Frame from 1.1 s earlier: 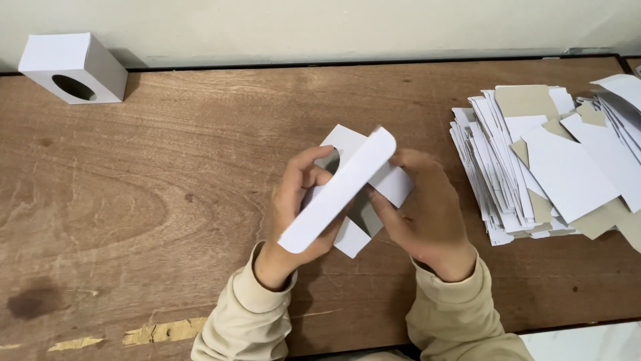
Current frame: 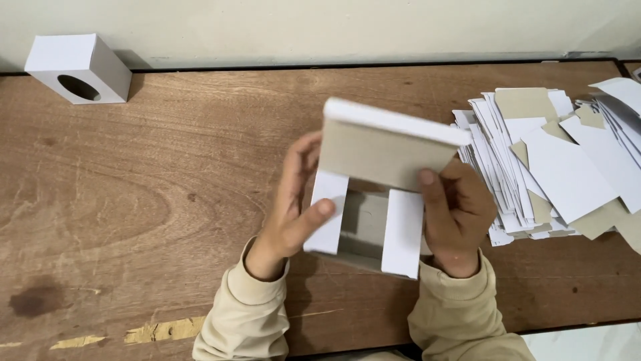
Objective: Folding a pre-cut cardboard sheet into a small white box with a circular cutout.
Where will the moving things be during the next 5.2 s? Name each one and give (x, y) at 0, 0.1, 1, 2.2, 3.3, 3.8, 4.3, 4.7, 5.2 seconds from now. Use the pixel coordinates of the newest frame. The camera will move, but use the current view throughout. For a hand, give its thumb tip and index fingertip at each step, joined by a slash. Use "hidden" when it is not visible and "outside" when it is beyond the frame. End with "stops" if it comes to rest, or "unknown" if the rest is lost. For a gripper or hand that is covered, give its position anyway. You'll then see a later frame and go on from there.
white cardboard box with circular cutout: (369, 206) (379, 185) (380, 221) (366, 223) (340, 166) (351, 171) (385, 208) (378, 207) (364, 200)
left hand: (336, 209)/(330, 132) (322, 237)/(302, 122) (355, 272)/(339, 186) (359, 270)/(351, 168) (360, 208)/(291, 139) (390, 212)/(320, 142) (353, 221)/(343, 169) (349, 211)/(341, 196) (335, 176)/(324, 153)
right hand: (433, 176)/(432, 181) (459, 171)/(458, 171) (446, 311)/(468, 216) (372, 286)/(365, 215) (343, 253)/(348, 178) (364, 202)/(363, 180) (432, 223)/(425, 194) (409, 220)/(412, 205) (384, 206)/(397, 140)

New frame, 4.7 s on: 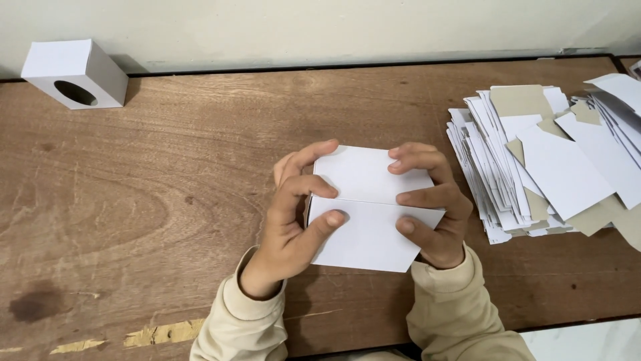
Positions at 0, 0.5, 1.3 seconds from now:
white cardboard box with circular cutout: (371, 208) (357, 200) (346, 201)
left hand: (341, 212)/(334, 197) (328, 177)/(316, 154) (280, 190)/(320, 149)
right hand: (402, 220)/(404, 205) (377, 206)/(390, 140) (432, 191)/(400, 124)

